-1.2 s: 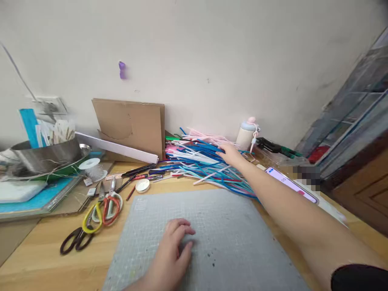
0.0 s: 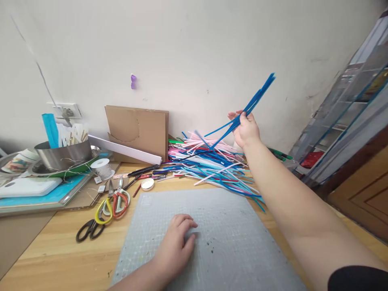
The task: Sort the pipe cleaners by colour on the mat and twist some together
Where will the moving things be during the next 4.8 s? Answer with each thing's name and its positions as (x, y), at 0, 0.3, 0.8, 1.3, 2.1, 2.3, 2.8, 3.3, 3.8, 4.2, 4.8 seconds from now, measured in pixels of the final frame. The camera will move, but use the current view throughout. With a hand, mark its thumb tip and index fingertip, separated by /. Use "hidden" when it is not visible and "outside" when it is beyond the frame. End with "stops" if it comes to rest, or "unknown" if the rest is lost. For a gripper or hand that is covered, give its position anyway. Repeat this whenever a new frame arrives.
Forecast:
bunch of dark blue pipe cleaners: (241, 118) (252, 117) (215, 256) (218, 252) (203, 247) (202, 244) (204, 250) (200, 249) (188, 237) stops
single dark blue pipe cleaner: hidden hidden hidden hidden hidden hidden (223, 136) (207, 243) (251, 197) hidden hidden
left hand: (191, 237)/(199, 230) (189, 231)/(194, 221) (187, 214)/(190, 217) (191, 220)/(191, 219) outside/(203, 237) outside/(199, 241) outside/(200, 241) (193, 272)/(197, 238) (182, 237)/(191, 236) stops
right hand: (244, 111)/(241, 112) (252, 113)/(248, 114) (192, 230)/(190, 240) (195, 229)/(195, 238) (210, 252)/(213, 259) (214, 217)/(220, 221) (210, 143)/(202, 140) (204, 249)/(197, 238) (220, 195)/(215, 195) (237, 180)/(240, 178) (215, 167)/(215, 167)

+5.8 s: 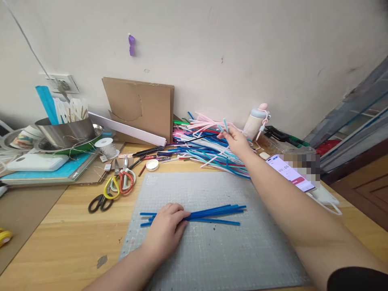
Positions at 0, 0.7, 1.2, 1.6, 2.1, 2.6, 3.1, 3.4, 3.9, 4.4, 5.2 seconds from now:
bunch of light blue pipe cleaners: (226, 127) (182, 176) (168, 219) (165, 238) (166, 216) (178, 228) (179, 225) (178, 228) (179, 229) (178, 228) (180, 225)
left hand: (185, 220)/(193, 216) (165, 171)/(171, 169) (123, 179)/(129, 188) (162, 189)/(161, 196) (137, 186)/(140, 186) (157, 187)/(158, 181) (160, 186)/(165, 182) (155, 186)/(158, 187) (157, 186)/(161, 188) (158, 186)/(162, 188) (161, 186)/(167, 179)
right hand: (224, 133)/(219, 135) (196, 177)/(195, 180) (220, 152)/(215, 152) (202, 156)/(202, 154) (198, 158)/(201, 160) (200, 158)/(201, 160) (169, 199)/(169, 202) (196, 158)/(194, 160) (204, 153)/(203, 150) (205, 155)/(204, 156) (188, 163)/(187, 163)

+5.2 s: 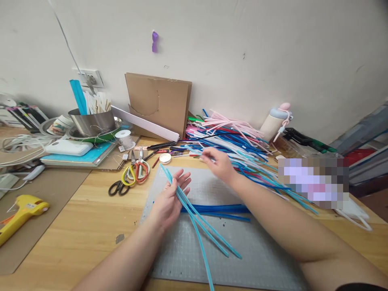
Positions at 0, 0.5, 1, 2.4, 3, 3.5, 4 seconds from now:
bunch of light blue pipe cleaners: (193, 214) (194, 215) (207, 218) (200, 210) (187, 201) (183, 196) (178, 192)
left hand: (176, 177)/(182, 171) (179, 177)/(186, 175) (184, 179)/(193, 177) (183, 182)/(187, 181) (162, 180)/(164, 180) unknown
right hand: (202, 158)/(201, 158) (182, 196)/(182, 190) (184, 200)/(185, 207) (206, 166)/(202, 162) (215, 205)/(211, 205) (234, 216)/(233, 216) (258, 200)/(255, 200)

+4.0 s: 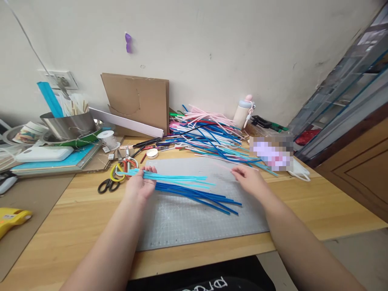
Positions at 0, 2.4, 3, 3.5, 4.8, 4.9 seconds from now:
bunch of dark blue pipe cleaners: (191, 194) (191, 194) (185, 209) (146, 206) (150, 193) (150, 193)
bunch of light blue pipe cleaners: (167, 179) (196, 180) (211, 183) (178, 197) (178, 194) (178, 194)
left hand: (143, 171)/(143, 167) (146, 240)/(151, 236) (181, 191)/(183, 196) (149, 177)/(158, 177) (163, 142)/(161, 140) (160, 142)/(158, 141)
right hand: (233, 173)/(231, 175) (200, 183)/(196, 180) (213, 187)/(200, 177) (172, 194)/(169, 183) (177, 174)/(175, 174) (177, 174)/(175, 173)

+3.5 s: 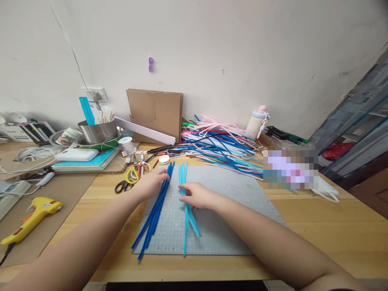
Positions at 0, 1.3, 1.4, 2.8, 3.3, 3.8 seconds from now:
bunch of dark blue pipe cleaners: (156, 209) (160, 196) stops
bunch of white pipe cleaners: hidden hidden hidden (232, 126) (234, 117) (222, 146)
single white pipe cleaner: hidden hidden hidden (156, 129) (168, 150) (183, 172)
left hand: (160, 181)/(169, 182) (175, 149)/(173, 146) (172, 148)/(170, 147) (158, 143)/(157, 138) (170, 163)/(171, 158) (188, 180)/(191, 175)
right hand: (181, 200)/(179, 188) (187, 181)/(185, 180) (187, 180)/(185, 179) (226, 98)/(222, 100) (236, 91)/(233, 92) (206, 162)/(198, 166)

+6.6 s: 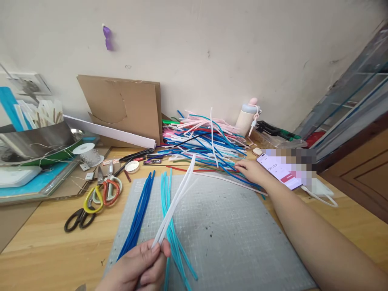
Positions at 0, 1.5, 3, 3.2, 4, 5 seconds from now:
bunch of white pipe cleaners: hidden (177, 231) (191, 236) (190, 237) (122, 202) (118, 204)
right hand: (236, 167)/(234, 168) (179, 251)/(179, 244) (200, 203)/(198, 223) (195, 211)/(194, 232) (222, 173)/(221, 168) (204, 162)/(204, 163)

